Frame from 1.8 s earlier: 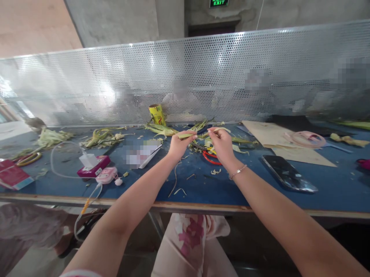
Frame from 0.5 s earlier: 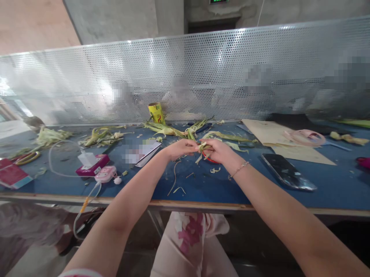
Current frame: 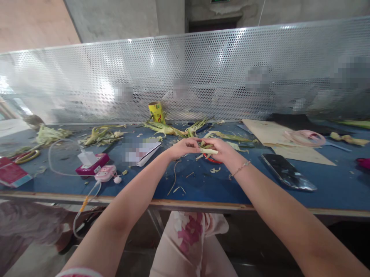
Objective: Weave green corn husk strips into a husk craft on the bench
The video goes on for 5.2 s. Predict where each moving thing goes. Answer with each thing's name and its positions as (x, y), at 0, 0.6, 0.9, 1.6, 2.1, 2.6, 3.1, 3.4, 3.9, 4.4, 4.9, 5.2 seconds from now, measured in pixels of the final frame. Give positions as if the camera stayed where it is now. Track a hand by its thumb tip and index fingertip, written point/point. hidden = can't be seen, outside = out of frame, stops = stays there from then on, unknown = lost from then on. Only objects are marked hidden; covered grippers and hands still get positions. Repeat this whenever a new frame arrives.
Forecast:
woven green corn husk strips: (205, 149) (205, 150) (204, 144) (194, 141) (196, 137) (197, 135) (197, 138) (196, 137) (193, 136) (193, 138) (194, 139) (195, 141)
left hand: (203, 152)/(198, 152) (205, 153)/(200, 155) (202, 144)/(199, 146) (191, 137)/(190, 138) (197, 140)/(194, 143) (202, 143)/(194, 144) (199, 141)/(194, 143) (199, 146)/(193, 147) (202, 148)/(200, 145) (204, 149)/(199, 146) (199, 135)/(197, 143) (199, 136)/(196, 144)
right hand: (202, 141)/(202, 140) (198, 138)/(201, 139) (204, 132)/(205, 134) (197, 146)/(195, 148) (200, 138)/(196, 141) (200, 134)/(202, 139) (203, 131)/(203, 133) (199, 135)/(197, 138) (192, 139)/(198, 135) (195, 140)/(197, 140) (199, 138)/(202, 138) (200, 139)/(200, 134)

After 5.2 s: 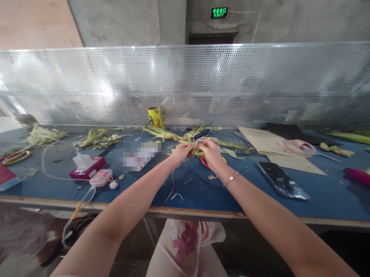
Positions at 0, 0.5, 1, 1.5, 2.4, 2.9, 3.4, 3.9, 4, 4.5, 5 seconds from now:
left hand: (197, 142)/(194, 150) (197, 143)/(194, 148) (196, 147)/(195, 148) (202, 158)/(197, 155) (202, 151)/(195, 146) (201, 150)/(193, 145) (201, 150)/(193, 145) (200, 148)/(193, 143) (199, 147)/(194, 143) (197, 145)/(199, 142) (197, 143)/(194, 144)
right hand: (198, 145)/(199, 140) (196, 142)/(192, 145) (192, 149)/(194, 144) (197, 142)/(204, 151) (200, 139)/(204, 147) (199, 139)/(202, 144) (198, 141)/(200, 144) (199, 141)/(201, 143) (199, 141)/(201, 143) (200, 148)/(203, 148) (199, 147)/(203, 147)

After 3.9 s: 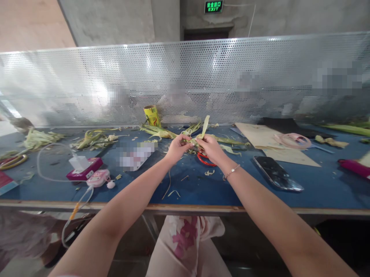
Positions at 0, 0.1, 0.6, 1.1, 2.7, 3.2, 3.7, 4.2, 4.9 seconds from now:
woven green corn husk strips: (194, 141) (195, 141) (196, 144) (194, 143) (188, 141) (188, 141) (188, 140) (186, 140) (183, 140)
right hand: (194, 138)/(197, 141) (194, 139)/(197, 141) (196, 146)/(199, 145) (195, 144)/(199, 144) (188, 148)/(191, 142) (190, 146)/(191, 136) (195, 137)/(195, 140) (196, 135)/(195, 140) (194, 137)/(190, 144)

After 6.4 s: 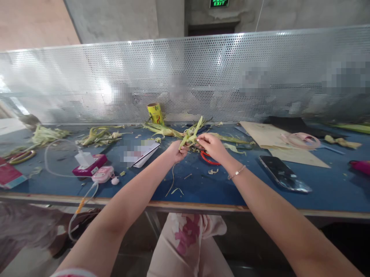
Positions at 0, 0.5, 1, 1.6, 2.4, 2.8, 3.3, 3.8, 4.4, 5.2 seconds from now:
left hand: (187, 144)/(187, 140) (190, 139)/(191, 140) (193, 138)/(190, 139) (189, 131)/(186, 133) (189, 134)/(182, 135) (187, 131)/(182, 133) (186, 129)/(180, 134) (179, 129)/(177, 132) (182, 131)/(179, 135) (189, 140)/(183, 144)
right hand: (197, 140)/(196, 141) (200, 142)/(199, 142) (197, 138)/(199, 142) (200, 137)/(202, 139) (197, 148)/(194, 136) (200, 135)/(197, 137) (211, 125)/(206, 132) (201, 138)/(200, 139) (206, 135)/(204, 137) (196, 144)/(192, 146)

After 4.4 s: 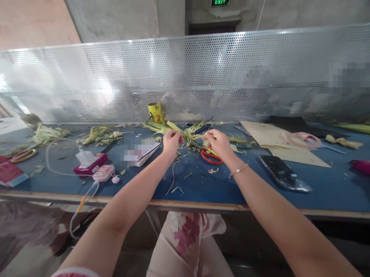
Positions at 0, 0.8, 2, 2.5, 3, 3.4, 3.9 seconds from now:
left hand: (182, 130)/(179, 134) (189, 139)/(183, 143) (192, 140)/(192, 132) (190, 139)/(193, 134) (190, 143)/(194, 139) (195, 144)/(194, 141) (190, 131)/(188, 135)
right hand: (206, 134)/(205, 136) (196, 143)/(192, 145) (206, 128)/(203, 133) (211, 126)/(207, 131) (207, 128)/(204, 132) (206, 131)/(205, 132) (200, 136)/(201, 137)

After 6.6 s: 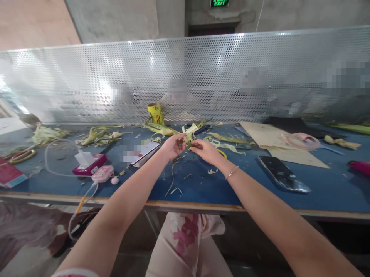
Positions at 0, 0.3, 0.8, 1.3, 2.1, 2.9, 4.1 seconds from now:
woven green corn husk strips: (188, 138) (189, 139) (188, 137) (190, 136) (196, 138) (200, 141) (196, 142)
left hand: (185, 135)/(184, 137) (186, 133)/(186, 135) (184, 130)/(184, 133) (190, 130)/(188, 135) (197, 142)/(193, 143) (201, 149)/(198, 148) (199, 147)/(196, 147)
right hand: (190, 148)/(189, 145) (189, 146)/(191, 146) (192, 144)/(194, 147) (192, 144)/(194, 144) (198, 138)/(197, 136) (208, 129)/(210, 128) (198, 140)/(197, 142)

